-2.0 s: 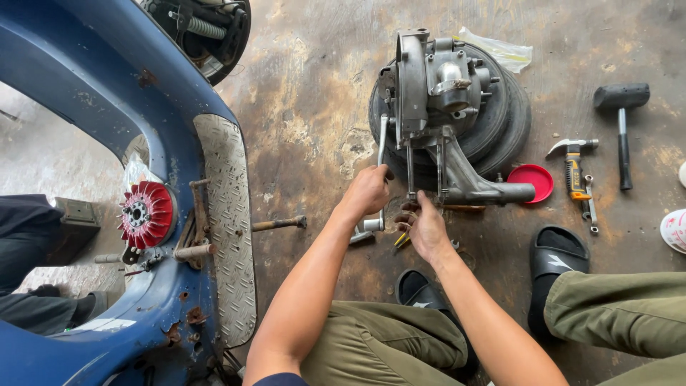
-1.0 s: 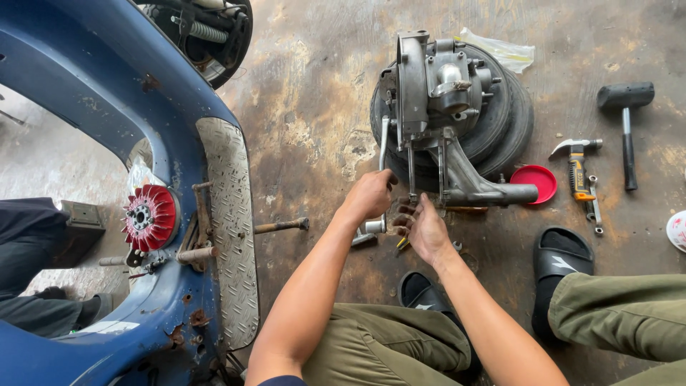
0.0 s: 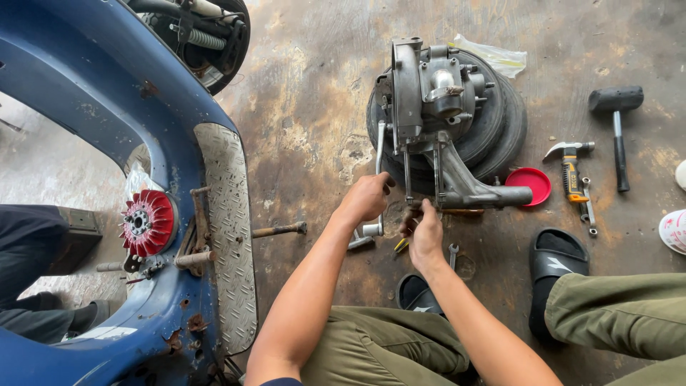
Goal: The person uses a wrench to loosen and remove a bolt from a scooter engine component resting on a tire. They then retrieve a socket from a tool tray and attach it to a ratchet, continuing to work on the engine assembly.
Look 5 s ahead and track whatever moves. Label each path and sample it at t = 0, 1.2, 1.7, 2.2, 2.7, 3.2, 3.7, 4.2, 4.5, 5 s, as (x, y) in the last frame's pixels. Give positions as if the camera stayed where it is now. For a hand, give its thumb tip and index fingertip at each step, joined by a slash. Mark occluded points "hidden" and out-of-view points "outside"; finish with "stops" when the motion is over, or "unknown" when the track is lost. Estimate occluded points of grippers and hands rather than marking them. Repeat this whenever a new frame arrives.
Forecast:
small metal nut: (413, 203) (410, 201) (415, 194) (421, 185) hidden hidden hidden hidden (442, 202) (441, 201)
left hand: (380, 192)/(390, 188) (380, 188)/(389, 184) (401, 179)/(414, 148) (413, 183)/(431, 150) (416, 177)/(400, 164) (414, 201)/(403, 188) stops
right hand: (427, 198)/(411, 206) (415, 198)/(403, 202) (417, 191)/(430, 165) (412, 187)/(417, 176) (451, 198)/(464, 193) (432, 206)/(445, 206) (432, 204)/(445, 205) (433, 205)/(443, 204) (438, 204)/(433, 205) (460, 200)/(432, 209)

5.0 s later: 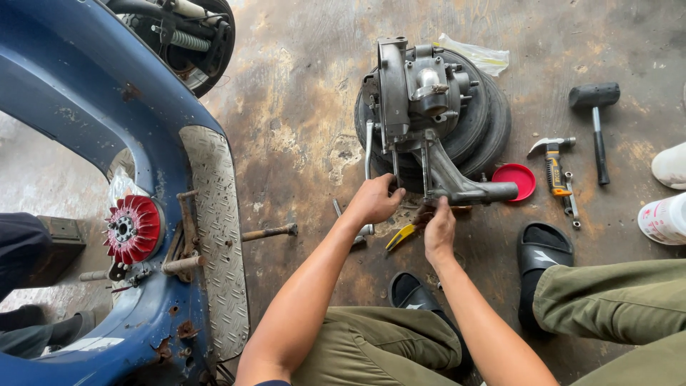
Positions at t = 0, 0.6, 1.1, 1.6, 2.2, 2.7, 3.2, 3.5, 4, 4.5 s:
right hand: (449, 196)/(422, 206) (441, 196)/(411, 209) (446, 192)/(430, 197) (429, 197)/(425, 208) (433, 196)/(421, 201) (433, 198)/(421, 201) (432, 194)/(420, 200) (443, 192)/(413, 199) (439, 192)/(421, 202) (432, 192)/(424, 200)

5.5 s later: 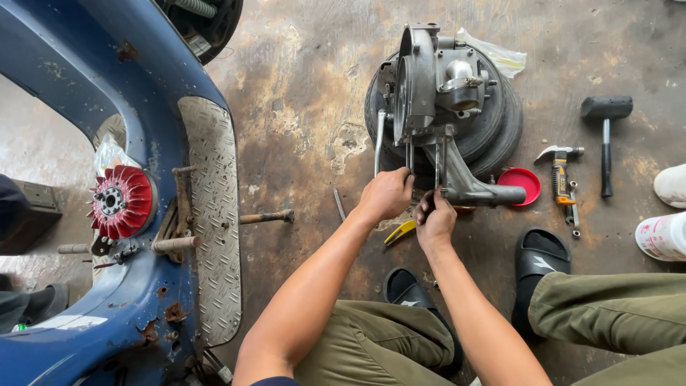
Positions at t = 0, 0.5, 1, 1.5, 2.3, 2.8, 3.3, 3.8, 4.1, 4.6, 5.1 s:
right hand: (444, 186)/(429, 197) (439, 189)/(425, 201) (444, 191)/(428, 192) (437, 188)/(424, 196) (453, 188)/(425, 195) (450, 189)/(422, 196) (448, 187)/(431, 196) (444, 187)/(419, 198) (431, 187)/(424, 199) (436, 187)/(416, 192) (426, 192)/(426, 206)

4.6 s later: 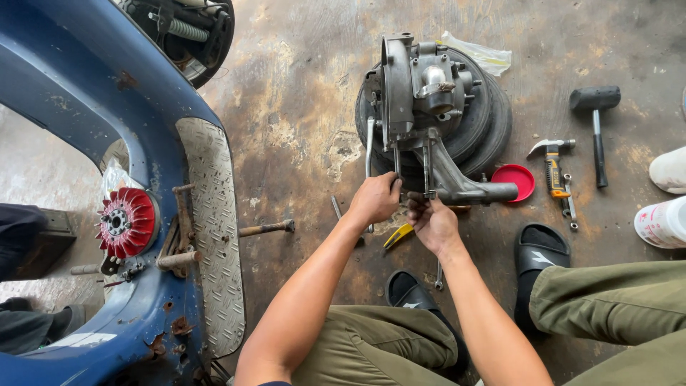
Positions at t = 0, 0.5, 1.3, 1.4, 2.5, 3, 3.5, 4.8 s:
small metal nut: (431, 193) (430, 194) (430, 196) (430, 196) (429, 196) (427, 195) (425, 199) (421, 174)
left hand: (398, 182)/(396, 188) (399, 183)/(396, 189) (399, 184)/(397, 191) (399, 184)/(398, 190) (397, 185)/(398, 187) (396, 185)/(399, 186) (393, 186)/(395, 189) (375, 185)/(369, 192)
right hand: (434, 188)/(414, 194) (424, 193)/(426, 207) (417, 191)/(425, 204) (420, 193)/(423, 199) (423, 191)/(420, 200) (421, 188)/(419, 198) (422, 193)/(416, 202) (419, 176)/(416, 182)

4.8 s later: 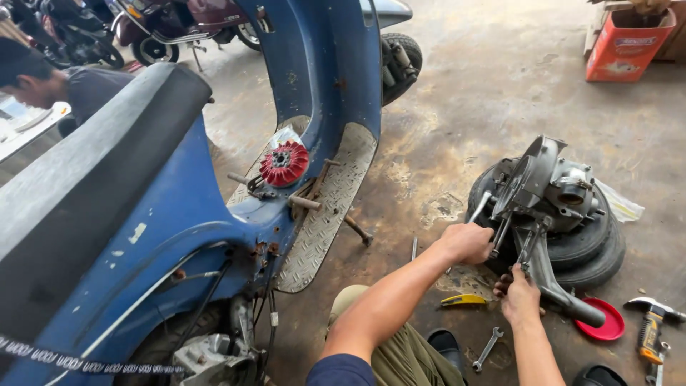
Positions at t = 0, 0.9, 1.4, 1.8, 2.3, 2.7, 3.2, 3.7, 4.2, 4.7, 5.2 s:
small metal nut: (523, 264) (535, 271) (536, 274) (538, 272) (538, 269) (536, 270) (535, 271) (531, 274) stops
left hand: (486, 246)/(475, 250) (500, 271)/(508, 252) (498, 267)/(506, 262) (508, 266)/(503, 259) (507, 263)/(504, 258) (501, 269)/(502, 260) (505, 263)/(510, 260) (500, 268)/(500, 267) (502, 269)/(509, 266) (504, 268)/(511, 263) (509, 271)/(509, 267)
right hand: (520, 264)/(513, 269) (532, 270)/(519, 277) (538, 270)/(520, 273) (538, 270)/(521, 272) (540, 270)/(522, 271) (537, 269)/(521, 272) (536, 271)/(519, 272) (527, 273)/(523, 278) (536, 283)/(522, 281) (530, 275)/(517, 277) (532, 277)/(521, 277)

